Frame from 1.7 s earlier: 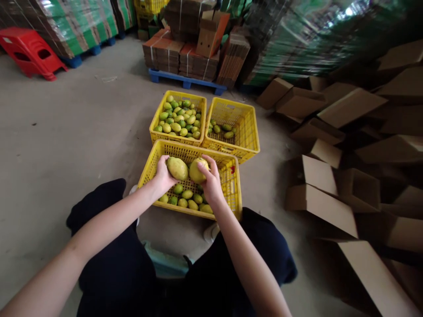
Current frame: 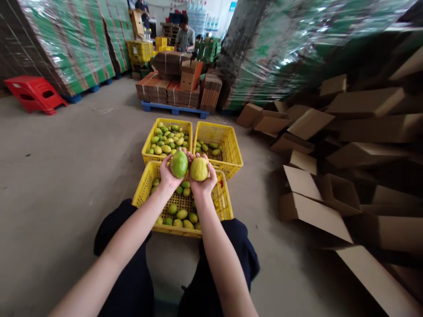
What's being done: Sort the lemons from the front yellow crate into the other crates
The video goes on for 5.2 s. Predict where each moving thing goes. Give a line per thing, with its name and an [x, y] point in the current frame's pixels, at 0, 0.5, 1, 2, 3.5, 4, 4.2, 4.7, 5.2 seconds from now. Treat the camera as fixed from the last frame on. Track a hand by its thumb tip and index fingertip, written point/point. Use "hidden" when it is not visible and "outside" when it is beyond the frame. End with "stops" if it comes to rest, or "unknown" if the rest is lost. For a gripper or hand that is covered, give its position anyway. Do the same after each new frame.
green-yellow lemon: [179, 164] [182, 165] [181, 164] [166, 203] hidden hidden hidden hidden hidden
yellow lemon: [199, 169] [199, 169] [199, 168] [278, 199] [180, 217] [180, 226] [196, 195] hidden hidden
left hand: [173, 155]/[180, 148] [178, 155]/[182, 151] [177, 155]/[182, 150] [176, 191]/[171, 193] [144, 218]/[143, 220] [147, 235]/[150, 221] [146, 236]/[149, 221] [143, 233]/[147, 219] [160, 210]/[157, 210]
right hand: [207, 162]/[201, 157] [208, 160]/[204, 159] [208, 160]/[203, 157] [288, 194]/[287, 182] [182, 209]/[180, 210] [180, 218]/[179, 217] [199, 186]/[197, 187] [223, 186]/[217, 177] [195, 190]/[193, 188]

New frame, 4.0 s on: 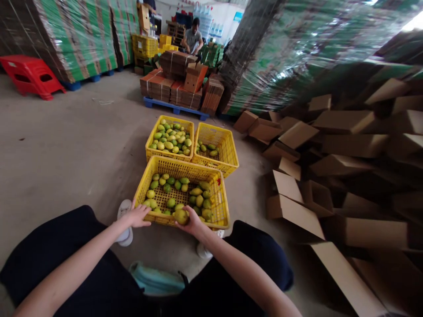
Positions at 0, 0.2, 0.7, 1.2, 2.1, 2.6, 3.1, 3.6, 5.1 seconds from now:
yellow lemon: [182, 216] [199, 189] hidden hidden hidden hidden hidden hidden hidden
long pale green lemon: hidden hidden hidden hidden [175, 189] [226, 189] [243, 190] [234, 185] [202, 177]
light green lemon: [171, 203] [171, 203] [171, 203] [171, 203] [171, 203] [171, 203] [171, 203] [174, 197] [187, 177]
left hand: [150, 223]/[152, 211] [148, 224]/[150, 211] [146, 221]/[149, 209] [161, 202]/[158, 202] [176, 192]/[172, 188] [199, 175]/[201, 169] [173, 203]/[171, 195] [175, 202]/[173, 193] [193, 187]/[190, 171]
right hand: [182, 209]/[182, 207] [202, 181]/[200, 181] [225, 181]/[220, 173] [200, 183]/[198, 181] [220, 173]/[219, 174] [234, 178]/[229, 180] [252, 186]/[250, 189] [242, 181]/[239, 182] [194, 183]/[203, 171]

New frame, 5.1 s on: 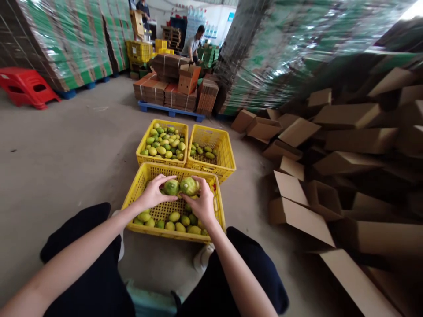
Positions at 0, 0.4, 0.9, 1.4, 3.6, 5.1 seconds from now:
long pale green lemon: [189, 186] [193, 184] [196, 175] [190, 172] [194, 182] [196, 180]
light green lemon: [172, 188] [175, 180] [178, 170] [175, 166] [176, 176] [175, 172]
left hand: [178, 198]/[177, 180] [181, 190]/[176, 172] [178, 177]/[171, 161] [170, 162]/[169, 162] [173, 168]/[184, 178] [182, 181]/[172, 162]
right hand: [180, 193]/[190, 180] [185, 190]/[196, 177] [186, 180]/[203, 172] [189, 173]/[192, 171] [195, 171]/[190, 178] [185, 186]/[200, 171]

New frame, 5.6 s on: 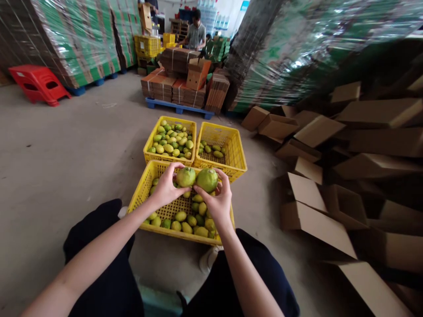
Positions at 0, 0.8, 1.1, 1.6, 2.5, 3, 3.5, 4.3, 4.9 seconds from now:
long pale green lemon: [207, 180] [209, 180] [208, 181] [207, 182] [204, 179] [197, 180] [200, 186] [206, 183] [228, 190]
light green lemon: [186, 177] [186, 176] [187, 178] [183, 176] [184, 171] [178, 174] [180, 182] [185, 174] [182, 239]
left hand: [192, 187]/[184, 168] [194, 188]/[184, 167] [195, 188]/[184, 168] [188, 184]/[184, 168] [180, 175]/[184, 168] [178, 163]/[183, 172] [181, 168]/[187, 181] [187, 182]/[184, 165] [196, 243]/[190, 240]
right hand: [196, 185]/[211, 171] [197, 185]/[213, 171] [196, 186]/[212, 172] [199, 185]/[212, 173] [206, 182]/[208, 176] [203, 181]/[198, 176] [198, 179]/[192, 191] [194, 191]/[208, 169] [219, 200]/[232, 190]

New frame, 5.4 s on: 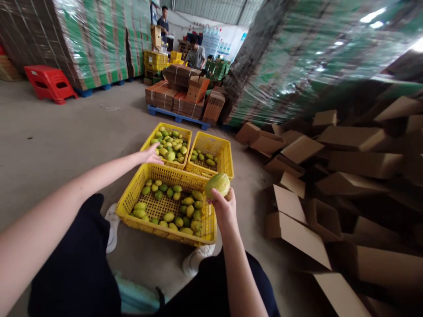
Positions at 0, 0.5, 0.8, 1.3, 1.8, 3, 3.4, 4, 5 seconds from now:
long pale green lemon: [217, 186] [190, 192] [176, 213] [203, 150] hidden hidden hidden hidden hidden
round yellow-green lemon: [169, 217] [169, 217] [169, 217] [169, 217] [169, 217] [171, 208] [176, 211] [188, 219] hidden
left hand: [161, 145]/[162, 152] [140, 227]/[141, 222] [139, 214]/[140, 211] [135, 213]/[137, 210] [140, 215]/[140, 217] [171, 210]/[171, 211] [193, 208]/[197, 214] [171, 197]/[168, 195] [176, 210]/[168, 208]
right hand: [210, 188]/[219, 188] [190, 186]/[191, 191] [180, 206]/[177, 216] [201, 182]/[203, 179] [185, 227]/[185, 220] [183, 224]/[180, 218] [182, 208]/[185, 190] [185, 236]/[181, 229] [171, 230]/[168, 228]

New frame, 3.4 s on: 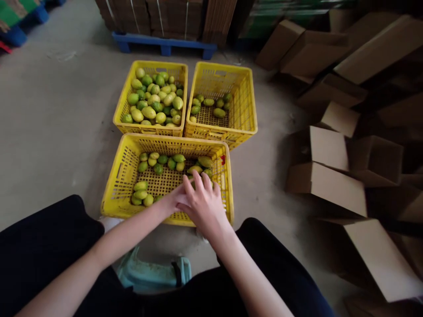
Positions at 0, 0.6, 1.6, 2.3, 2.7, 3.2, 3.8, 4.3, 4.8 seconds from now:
round yellow-green lemon: [177, 199] [188, 230] hidden [158, 219] [164, 183] [124, 177] [110, 201] [100, 209] [103, 210]
dark green lemon: [159, 168] hidden hidden hidden [134, 161] [139, 171] [124, 176] [122, 180] [122, 180]
left hand: [200, 189]/[206, 192] [173, 171]/[170, 168] [179, 190]/[169, 190] unknown
right hand: [181, 202]/[182, 175] [190, 236]/[185, 223] [170, 233]/[168, 226] [153, 195]/[156, 167] [173, 162]/[185, 155] [138, 171]/[150, 147] [134, 192]/[128, 174] [117, 193]/[128, 176] [119, 191]/[128, 176]

